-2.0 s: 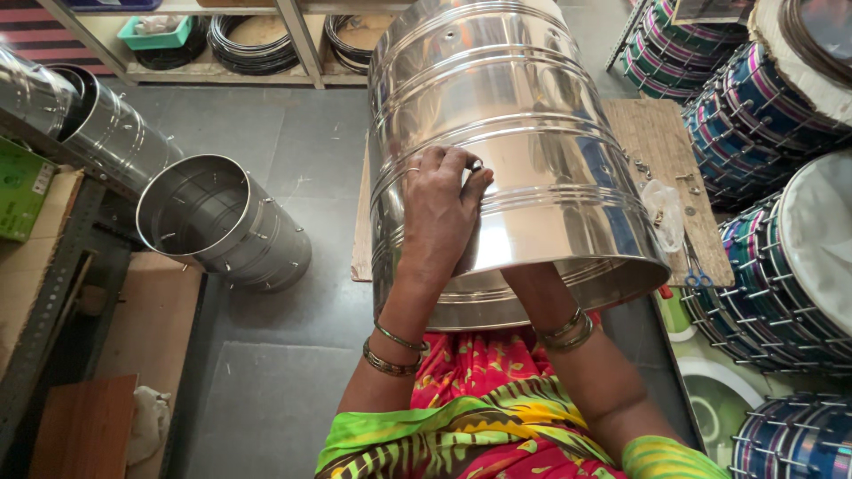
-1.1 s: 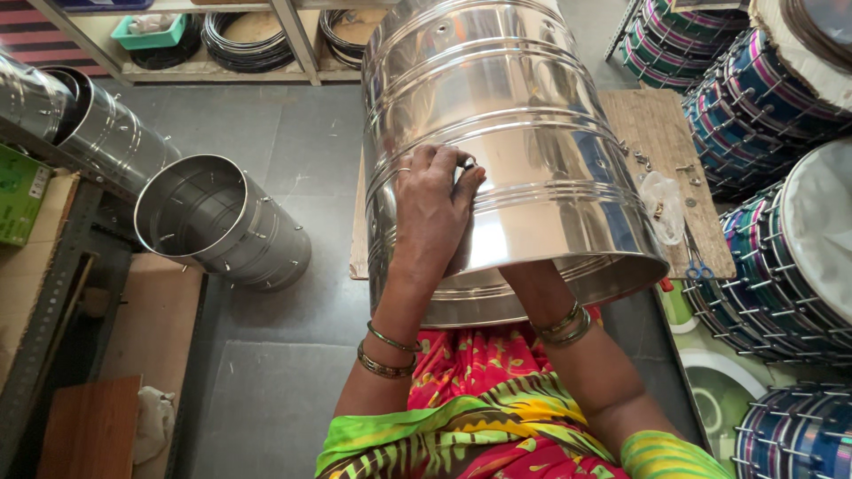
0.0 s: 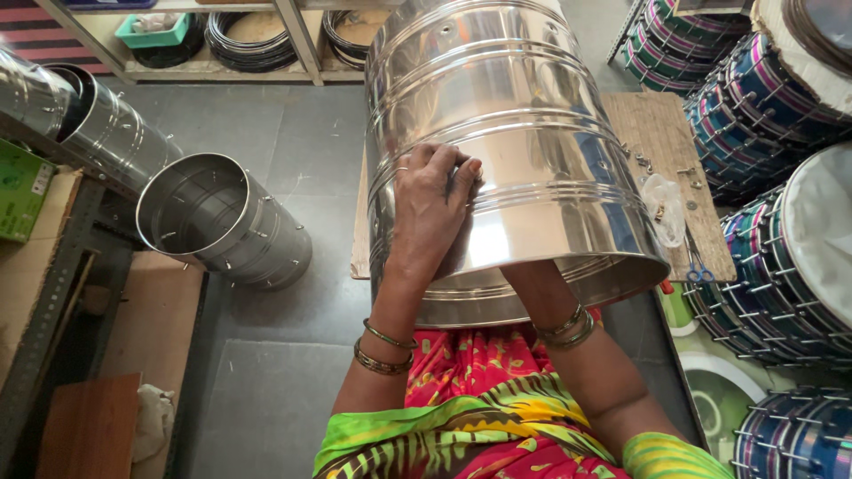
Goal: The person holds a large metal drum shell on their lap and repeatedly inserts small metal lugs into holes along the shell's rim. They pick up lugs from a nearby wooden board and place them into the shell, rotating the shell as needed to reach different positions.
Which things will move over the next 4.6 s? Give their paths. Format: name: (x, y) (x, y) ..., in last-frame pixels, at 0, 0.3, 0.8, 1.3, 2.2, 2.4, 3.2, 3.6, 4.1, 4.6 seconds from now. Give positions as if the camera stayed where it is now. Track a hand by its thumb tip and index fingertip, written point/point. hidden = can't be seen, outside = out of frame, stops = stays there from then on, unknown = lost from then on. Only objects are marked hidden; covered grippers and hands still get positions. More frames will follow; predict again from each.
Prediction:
large shiny steel drum shell: (501, 149) (501, 147) (498, 148) (500, 159) (504, 160) (492, 163) (506, 178) (497, 165) (514, 165) (507, 169)
small metal lug: (469, 161) (469, 161) (469, 160) (471, 159) (399, 224) stops
left hand: (474, 163)/(464, 159) (477, 165)/(463, 159) (471, 166)/(467, 157) (476, 163)/(471, 156) (447, 256)/(436, 194) (428, 243)/(422, 193) (429, 271)/(384, 232) (556, 217)/(528, 152) (546, 229)/(515, 165) (531, 233)/(491, 177)
right hand: (516, 184)/(490, 171) (513, 185)/(488, 171) (510, 191)/(491, 175) (507, 191)/(492, 181) (589, 312)/(590, 314) (599, 283)/(617, 273) (642, 275)/(657, 234) (625, 279)/(645, 234) (623, 261)/(628, 242) (616, 217)/(617, 209)

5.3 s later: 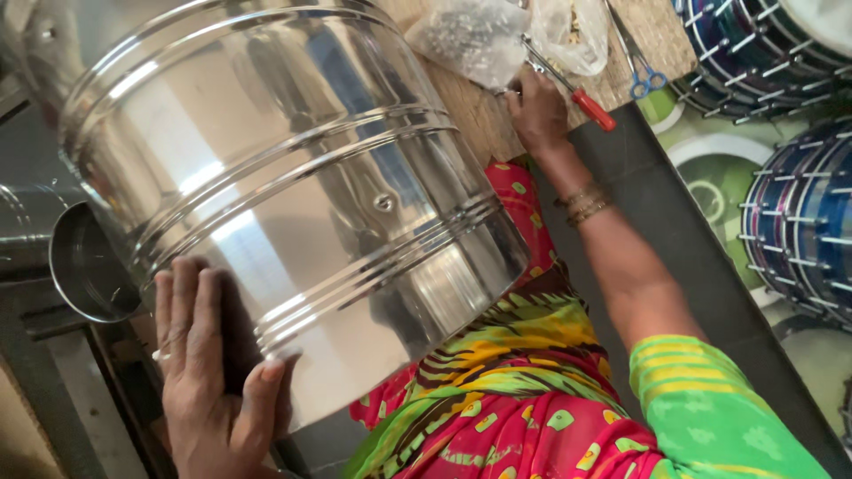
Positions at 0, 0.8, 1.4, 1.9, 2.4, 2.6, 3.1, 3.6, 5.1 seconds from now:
small metal lug: (511, 88) (207, 370) (235, 363) (225, 387) (226, 381) (228, 380) (234, 380) stops
small metal bolt: hidden (222, 360) (256, 338) (267, 341) (251, 351) (267, 339) (276, 334) (263, 347) (295, 320)
left hand: (273, 349)/(206, 277) (227, 374)/(192, 362) (225, 390)/(216, 375) (231, 399)/(217, 390) (230, 393)/(221, 382) (232, 392)/(222, 382) (236, 391)/(225, 381) stops
right hand: (504, 88)/(515, 80) (234, 371)/(211, 352) (261, 335)/(253, 325) (278, 335)/(258, 334) (271, 347)/(246, 338) (279, 331)/(264, 326) (293, 328)/(261, 316) (282, 353)/(256, 328) (318, 318)/(301, 306)

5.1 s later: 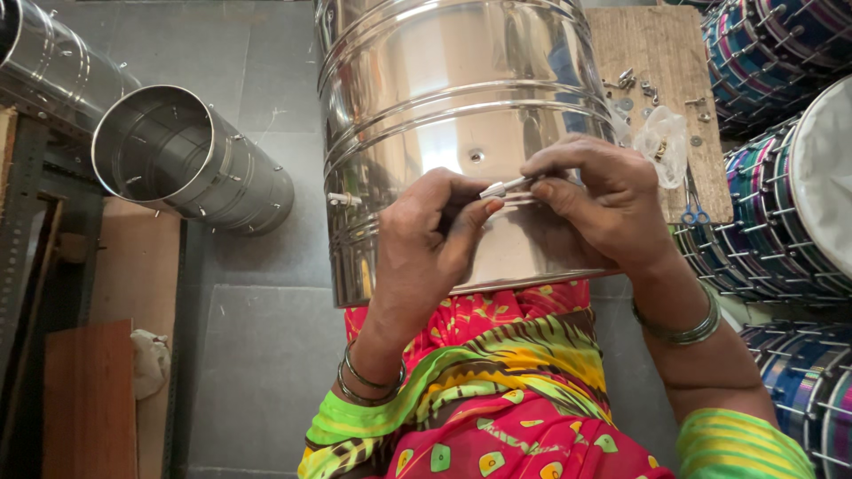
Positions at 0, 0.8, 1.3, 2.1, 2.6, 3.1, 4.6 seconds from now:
small metal lug: (493, 192) (485, 181) (444, 179) (407, 212) (325, 254) (275, 276) (416, 203)
small metal bolt: (518, 182) (510, 172) (463, 169) (420, 204) (340, 247) (291, 269) (433, 195)
left hand: (494, 199)/(482, 193) (486, 192)/(479, 182) (445, 185)/(436, 176) (414, 207)/(401, 209) (328, 264)/(336, 240) (285, 293)/(302, 266) (416, 206)/(412, 194)
right hand: (541, 186)/(534, 171) (555, 279)/(548, 282) (722, 156)/(721, 161) (641, 162)/(639, 154) (658, 139)/(651, 134) (630, 157)/(636, 156) (647, 160)/(642, 163)

